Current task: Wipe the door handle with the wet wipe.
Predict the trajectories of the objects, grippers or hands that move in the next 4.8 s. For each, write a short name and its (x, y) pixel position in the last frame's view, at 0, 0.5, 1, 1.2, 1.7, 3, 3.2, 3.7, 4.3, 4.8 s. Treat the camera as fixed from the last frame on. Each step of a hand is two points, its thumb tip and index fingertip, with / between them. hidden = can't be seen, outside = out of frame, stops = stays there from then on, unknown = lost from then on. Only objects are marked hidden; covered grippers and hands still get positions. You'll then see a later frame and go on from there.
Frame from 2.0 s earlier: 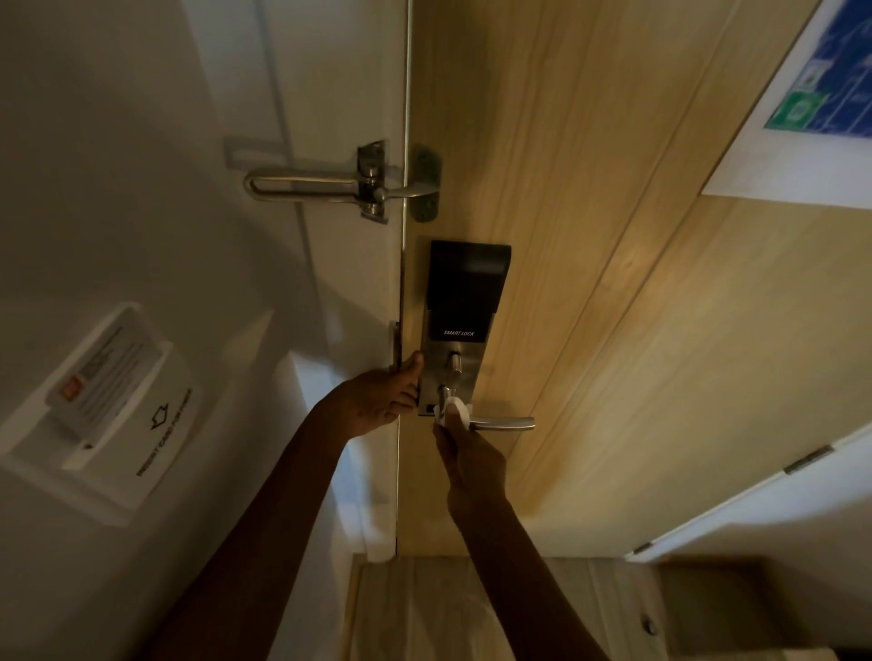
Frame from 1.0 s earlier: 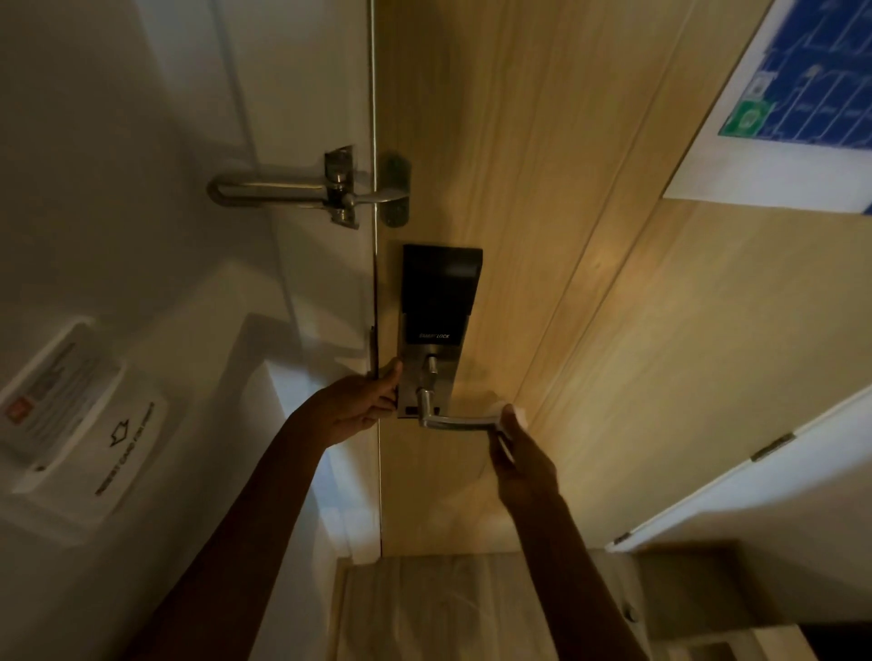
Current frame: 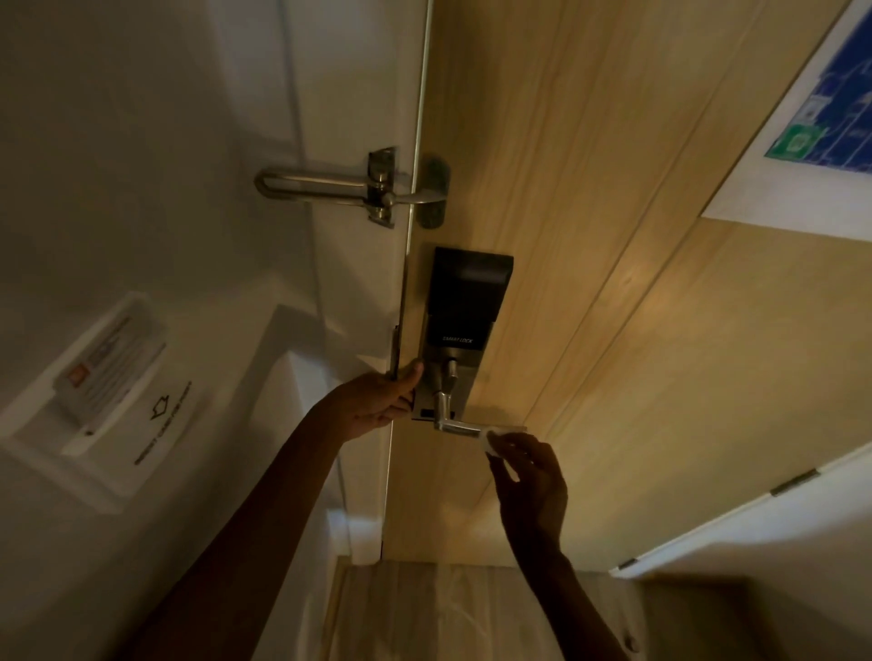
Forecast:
small white wet wipe: (489, 440) (449, 415) (463, 436) (536, 440) (448, 420) (452, 467) (431, 436) (461, 439) (568, 427) (519, 412)
right hand: (490, 458)/(496, 436) (462, 428)/(459, 408) (471, 446)/(461, 431) (534, 443)/(522, 432) (457, 415)/(446, 416) (454, 476)/(449, 467) (432, 450)/(426, 438) (469, 450)/(466, 439) (566, 432)/(562, 420) (520, 413)/(533, 385)

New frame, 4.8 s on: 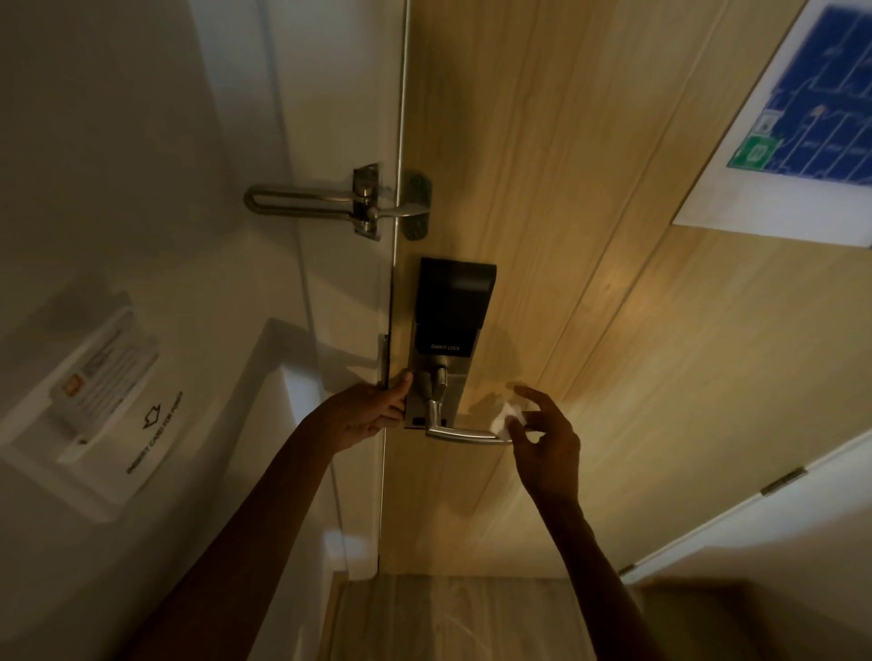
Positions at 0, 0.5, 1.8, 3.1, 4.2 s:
small white wet wipe: (508, 417) (494, 426) (456, 423) (472, 421) (476, 448)
left hand: (413, 378)/(408, 406) (413, 378)/(407, 407) (413, 378)/(409, 409) (399, 377)/(403, 409) (394, 367)/(399, 407)
right hand: (509, 418)/(521, 390) (500, 423)/(495, 408) (441, 417)/(448, 425) (476, 430)/(481, 417) (472, 475)/(474, 460)

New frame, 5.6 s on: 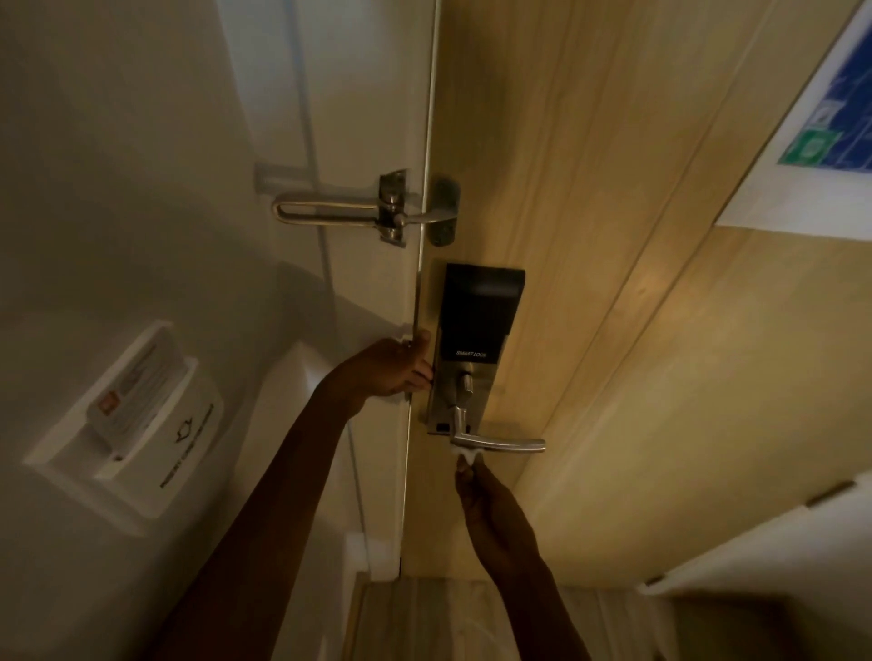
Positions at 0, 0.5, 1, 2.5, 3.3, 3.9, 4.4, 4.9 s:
small white wet wipe: hidden (492, 453) hidden (476, 429) (524, 448) (545, 448) (531, 462) (485, 457)

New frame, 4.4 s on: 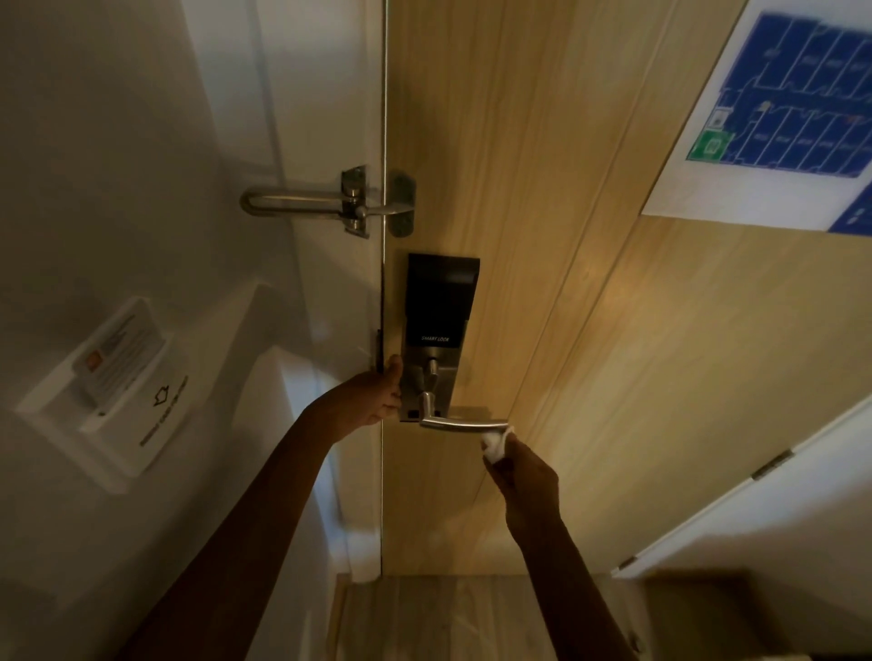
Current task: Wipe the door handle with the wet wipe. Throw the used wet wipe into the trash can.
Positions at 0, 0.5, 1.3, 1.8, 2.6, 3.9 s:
small white wet wipe: (495, 443) (452, 441) (488, 442) (516, 439) (852, 640) outside
left hand: (405, 362)/(410, 400) (402, 370)/(407, 401) (393, 374)/(407, 402) (402, 391)/(400, 408) (756, 589)/(721, 546) outside
right hand: (502, 443)/(495, 438) (460, 444)/(455, 438) (496, 444)/(492, 437) (521, 434)/(522, 422) outside/(861, 631) outside

